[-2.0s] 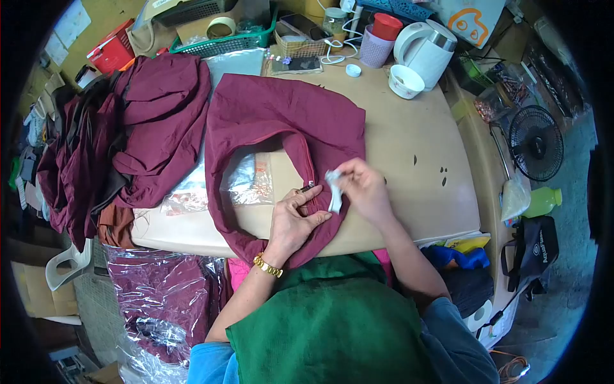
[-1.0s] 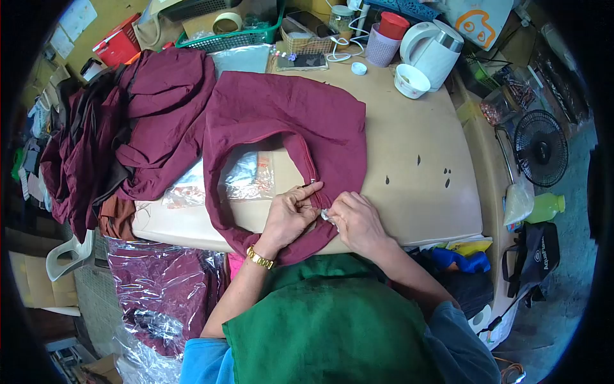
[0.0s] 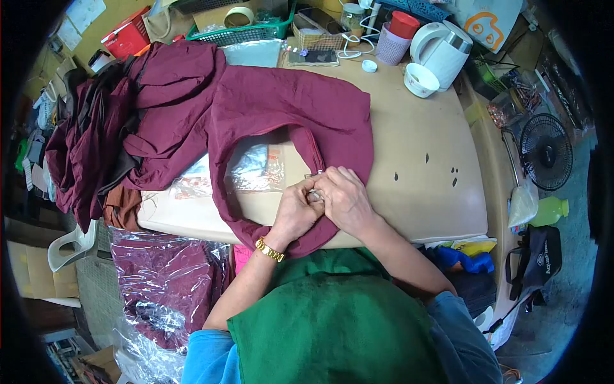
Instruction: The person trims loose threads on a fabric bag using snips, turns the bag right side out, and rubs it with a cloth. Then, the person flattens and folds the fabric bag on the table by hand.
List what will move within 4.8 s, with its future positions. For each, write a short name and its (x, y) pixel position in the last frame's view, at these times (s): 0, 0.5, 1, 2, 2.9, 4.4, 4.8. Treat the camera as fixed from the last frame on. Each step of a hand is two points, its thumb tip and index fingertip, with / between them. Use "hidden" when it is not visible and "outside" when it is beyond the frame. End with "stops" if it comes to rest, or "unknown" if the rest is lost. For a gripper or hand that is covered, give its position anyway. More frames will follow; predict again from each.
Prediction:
maroon fabric shoulder bag: (302, 104) (301, 104) (301, 104) (304, 105) (305, 108) (325, 140) (326, 139)
small white cloth: (315, 196) (322, 198) (325, 202) (345, 202) (384, 73) stops
left hand: (325, 203)/(325, 175) (331, 203)/(330, 177) (321, 204)/(327, 180) (326, 206)/(332, 177) (271, 178)/(278, 154) (313, 199)/(313, 198) (318, 187)/(318, 179)
right hand: (324, 190)/(322, 189) (330, 191)/(327, 192) (334, 202)/(333, 204) (354, 201)/(353, 199) (344, 151)/(341, 142) (361, 229)/(349, 204) (330, 211)/(330, 207)

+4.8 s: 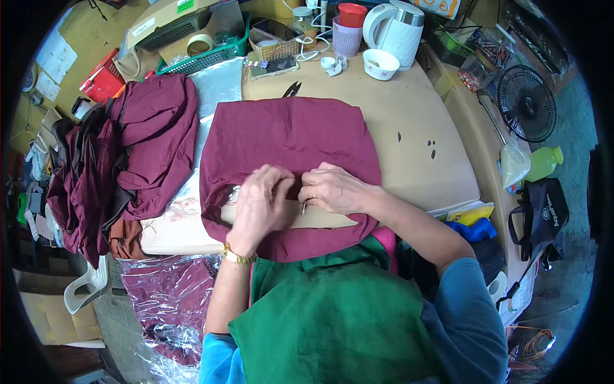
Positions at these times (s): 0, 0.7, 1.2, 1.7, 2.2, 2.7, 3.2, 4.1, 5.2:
maroon fabric shoulder bag: (290, 140) (281, 136) (280, 135) (302, 166) (302, 180) (261, 1) (304, 160) (300, 154) (311, 154)
left hand: (289, 185)/(287, 177) (274, 182)/(274, 158) (280, 183)/(273, 157) (295, 225)/(290, 196) (212, 159)/(215, 162) (109, 108)/(104, 99) (248, 215)/(225, 185) (222, 200)/(224, 194) (228, 207)/(227, 204)
right hand: (308, 206)/(307, 202) (296, 197)/(293, 195) (310, 192)/(310, 192) (382, 199)/(378, 194) (356, 113)/(357, 117) (455, 14)/(450, 13) (392, 173)/(398, 152) (379, 172)/(380, 167) (386, 164)/(396, 158)

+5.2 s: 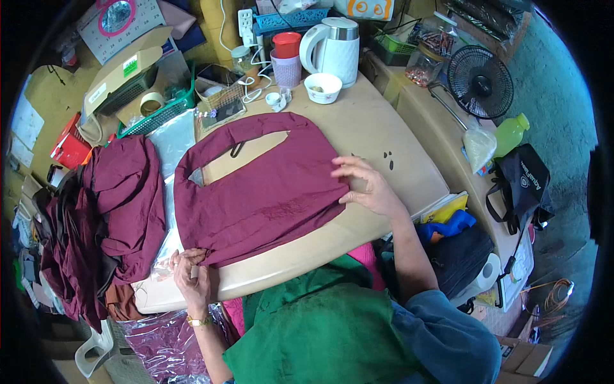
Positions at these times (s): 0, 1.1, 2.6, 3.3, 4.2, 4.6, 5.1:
maroon fabric shoulder bag: (266, 200) (268, 202) (276, 196) (269, 210) (276, 215) (272, 216) (271, 220)
left hand: (203, 262)/(202, 259) (204, 257)/(186, 257) (249, 259)/(225, 256) (227, 250)/(217, 244) (186, 250)/(191, 251) (183, 253)/(185, 250) (191, 242)/(187, 243)
right hand: (341, 191)/(349, 184) (226, 233)/(230, 231) (221, 229)/(218, 212) (218, 246)/(217, 233) (340, 174)/(342, 175) (338, 184)/(339, 183) (337, 194)/(338, 196)

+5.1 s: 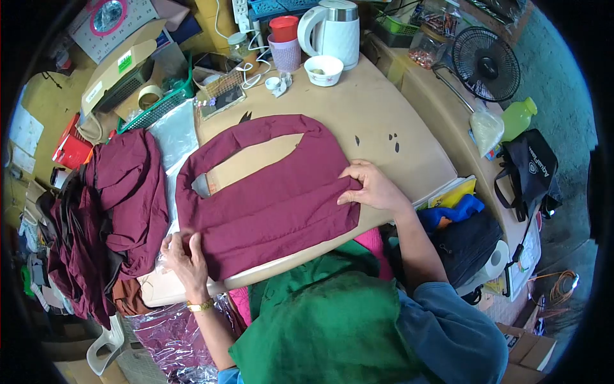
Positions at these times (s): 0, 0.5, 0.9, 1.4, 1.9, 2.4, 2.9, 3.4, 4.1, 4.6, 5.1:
left hand: (193, 233)/(189, 234) (352, 250)/(348, 211) (241, 246)/(225, 208) (212, 256)/(209, 249) (349, 243)/(352, 217) (324, 203)/(312, 164) (319, 185)/(306, 183) (333, 218)/(326, 197) (216, 258)/(213, 254) (244, 223)/(221, 197) (251, 242)/(224, 220)
right hand: (341, 178)/(342, 181) (321, 179)/(325, 178) (332, 203)/(328, 177) (355, 193)/(358, 185) (328, 188)/(345, 178) (351, 183)/(355, 182) (342, 204)/(353, 189) (346, 195)/(346, 151) (358, 192)/(361, 192) (293, 189)/(293, 157) (306, 222)/(306, 181)

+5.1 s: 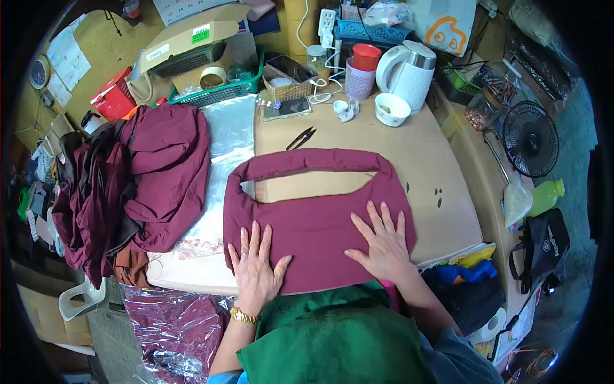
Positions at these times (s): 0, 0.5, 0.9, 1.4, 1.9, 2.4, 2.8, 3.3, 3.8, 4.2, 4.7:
left hand: (288, 257)/(266, 228) (260, 297)/(264, 272) (248, 281)/(250, 277) (284, 262)/(275, 233) (244, 166)/(263, 165) (247, 181)/(265, 175) (273, 186)/(295, 182) (277, 186)/(290, 212) (256, 190)/(277, 206) (234, 189)/(260, 178) (218, 187)/(235, 175)
right hand: (347, 252)/(357, 214) (352, 248)/(358, 214) (349, 259)/(353, 216) (352, 265)/(352, 225) (363, 142)/(352, 161) (389, 146)/(373, 150) (268, 175)/(273, 168) (259, 164)/(269, 164) (250, 176)/(263, 176) (299, 155)/(323, 157) (343, 151)/(363, 157)

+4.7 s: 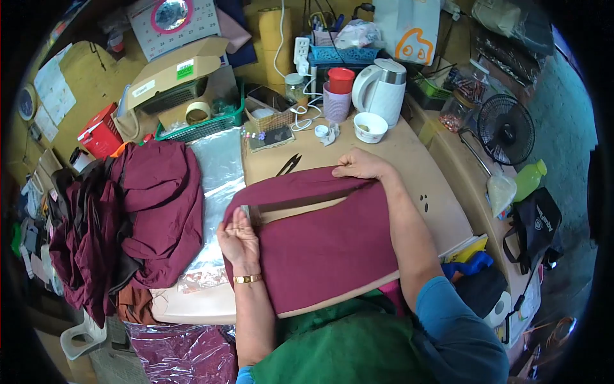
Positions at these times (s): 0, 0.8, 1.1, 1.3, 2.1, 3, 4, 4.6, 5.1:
left hand: (216, 220)/(231, 207) (347, 175)/(355, 190) (352, 182)/(358, 192) (347, 186)/(351, 196) (363, 200)/(360, 203) (355, 189)/(350, 184) (353, 193)/(349, 192) stops
right hand: (330, 174)/(349, 176) (355, 168)/(360, 175) (350, 168)/(354, 174) (359, 168)/(361, 174) (357, 184)/(361, 187) (359, 188)/(366, 191) (356, 192)/(360, 191) (358, 182)/(365, 187) (362, 177)/(364, 179)

